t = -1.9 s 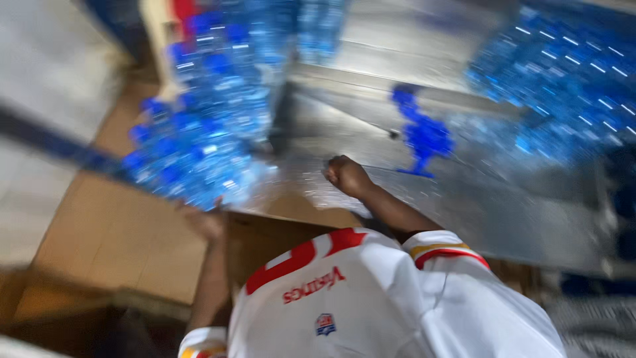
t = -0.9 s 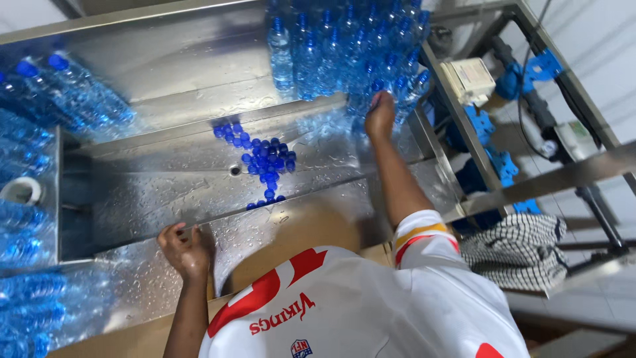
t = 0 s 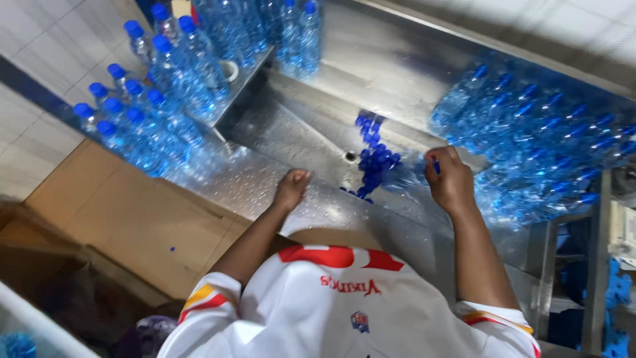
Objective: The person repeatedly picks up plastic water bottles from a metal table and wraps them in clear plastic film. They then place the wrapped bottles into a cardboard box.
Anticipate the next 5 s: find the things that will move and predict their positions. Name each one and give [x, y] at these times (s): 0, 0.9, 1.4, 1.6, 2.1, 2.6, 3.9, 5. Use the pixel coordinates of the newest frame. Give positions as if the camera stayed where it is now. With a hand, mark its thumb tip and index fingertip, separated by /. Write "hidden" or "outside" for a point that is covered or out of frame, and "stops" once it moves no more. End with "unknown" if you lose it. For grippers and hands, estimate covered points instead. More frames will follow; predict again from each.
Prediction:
clear water bottle with blue cap: [412, 175] [251, 175] [241, 161] [240, 175] [199, 142] [200, 134] stops
clear water bottle with blue cap: hidden hidden hidden hidden hidden hidden [420, 178] [217, 172]
left hand: [314, 171]/[311, 174] [220, 168]/[227, 174] [206, 156]/[210, 158] [222, 186]/[213, 167] [222, 156]/[192, 138] [220, 151]/[188, 144] [297, 167]/[294, 172] [219, 171]/[231, 174]
right hand: [429, 171]/[428, 164] [274, 156]/[274, 150] [274, 142]/[279, 160] [274, 151]/[278, 169] [183, 131]/[184, 116] [393, 183]/[400, 176] [443, 175]/[444, 169] [287, 136]/[276, 142]

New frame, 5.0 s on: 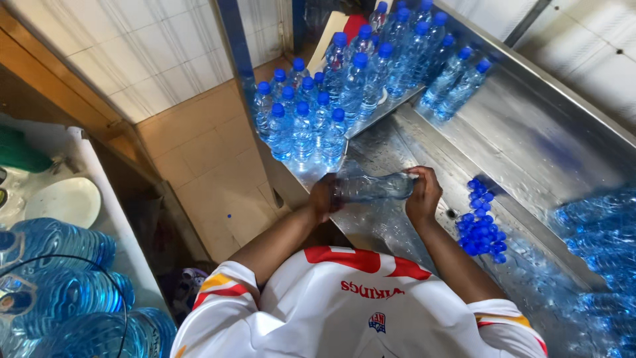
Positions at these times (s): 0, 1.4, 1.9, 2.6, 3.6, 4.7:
clear water bottle with blue cap: [374, 187] [339, 170] [327, 154] [322, 147] stops
clear water bottle with blue cap: hidden hidden hidden hidden outside [426, 215]
left hand: [340, 177]/[348, 183] [328, 192]/[323, 161] [337, 173]/[310, 145] [413, 205]/[413, 187] [403, 213]/[398, 199] [401, 202]/[396, 193]
right hand: [424, 174]/[408, 174] [370, 162]/[372, 184] [365, 193]/[373, 191] [451, 262]/[457, 264] outside [460, 235]/[460, 214]

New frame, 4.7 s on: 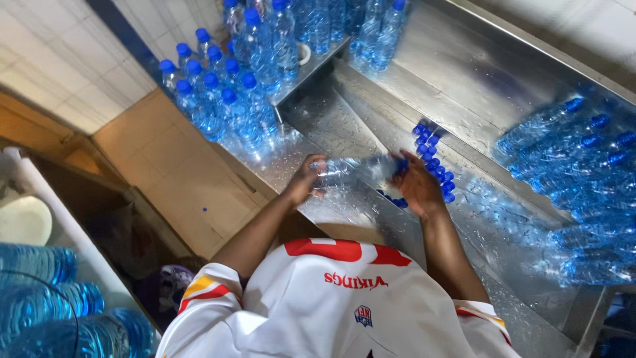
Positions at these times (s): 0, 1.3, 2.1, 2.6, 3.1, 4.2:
clear water bottle with blue cap: [358, 172] [276, 178] [221, 133] [217, 128] stops
small blue bottle cap: hidden hidden hidden hidden [461, 223] [490, 230]
left hand: [330, 165]/[328, 156] [258, 163]/[265, 176] [252, 140]/[208, 125] [251, 147]/[209, 141] [294, 158]/[278, 152] [360, 177]/[349, 168]
right hand: [394, 186]/[393, 165] [312, 174]/[324, 172] [256, 162]/[261, 154] [392, 199]/[404, 200] [450, 227]/[468, 228] [562, 250]/[577, 260]

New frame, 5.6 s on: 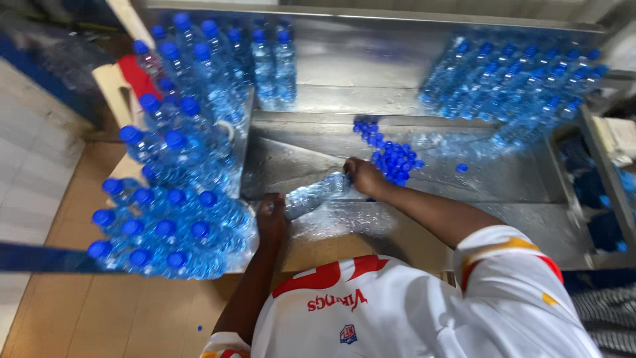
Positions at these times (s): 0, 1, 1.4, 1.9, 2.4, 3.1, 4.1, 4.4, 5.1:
clear water bottle with blue cap: [316, 195] [267, 90] [274, 76] [269, 83] stops
clear water bottle with blue cap: hidden hidden hidden hidden hidden [526, 115] [376, 186] [335, 181] [311, 173]
left hand: [283, 195]/[284, 202] [316, 221]/[285, 183] [316, 218]/[289, 186] [308, 224]/[283, 187] [297, 227]/[282, 192] [327, 212]/[298, 193] [347, 182]/[343, 181] [292, 188]/[303, 189] [287, 186]/[281, 182]
right hand: [341, 159]/[340, 168] [249, 74]/[256, 53] [253, 76]/[288, 75] [282, 205]/[285, 175] [353, 201]/[367, 191] [545, 88]/[553, 73] [416, 155]/[398, 156] [375, 166]/[374, 154] [345, 139]/[349, 160]

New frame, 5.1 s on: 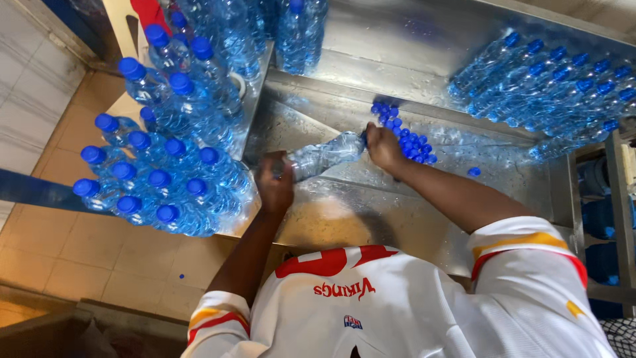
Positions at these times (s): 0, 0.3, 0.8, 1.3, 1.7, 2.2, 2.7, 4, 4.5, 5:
clear water bottle with blue cap: [323, 156] [307, 131] [280, 82] [285, 88] stops
clear water bottle with blue cap: hidden hidden hidden hidden hidden [585, 145] [518, 160] [342, 183] [341, 177] [345, 176]
small blue bottle cap: [474, 171] [474, 171] [474, 171] [474, 171] [489, 170] hidden hidden hidden hidden hidden
left hand: [296, 165]/[290, 160] [303, 173]/[279, 139] [295, 197]/[283, 164] [325, 168]/[312, 134] [385, 180]/[377, 151] [404, 191]/[396, 166] [419, 182]/[402, 166] [308, 167]/[311, 178] [300, 170]/[301, 178] [302, 167]/[304, 178]
right hand: [366, 128]/[366, 151] [325, 96]/[334, 114] [262, 65]/[270, 44] [387, 137]/[389, 124] [482, 166]/[482, 167] [615, 114]/[615, 112] [544, 148]/[545, 153] [377, 167]/[376, 163] [380, 157]/[377, 153] [397, 159]/[386, 164]

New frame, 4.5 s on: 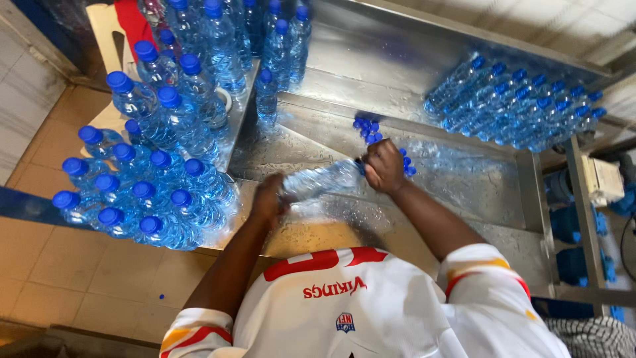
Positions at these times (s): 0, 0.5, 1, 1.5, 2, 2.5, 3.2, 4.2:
clear water bottle with blue cap: [321, 181] [325, 180] [323, 172] [263, 116] [264, 120] [268, 114] stops
clear water bottle with blue cap: hidden hidden hidden [469, 109] [469, 109] [469, 109] [461, 103] [332, 182]
pile of blue bottle caps: [378, 139] [378, 139] [378, 139] [378, 139] [394, 151] [417, 176] [442, 184] [442, 184]
left hand: [281, 175]/[282, 183] [283, 172]/[285, 184] [315, 190]/[306, 167] [272, 112]/[239, 99] [283, 136]/[240, 118] [327, 147]/[296, 132] [359, 163]/[343, 151] [313, 171]/[312, 179]
right hand: [358, 161]/[355, 158] [374, 164]/[364, 169] [343, 152]/[348, 165] [342, 175]/[345, 175] [348, 130]/[344, 117] [414, 158]/[415, 156] [495, 69]/[500, 65] [379, 184]/[382, 167]

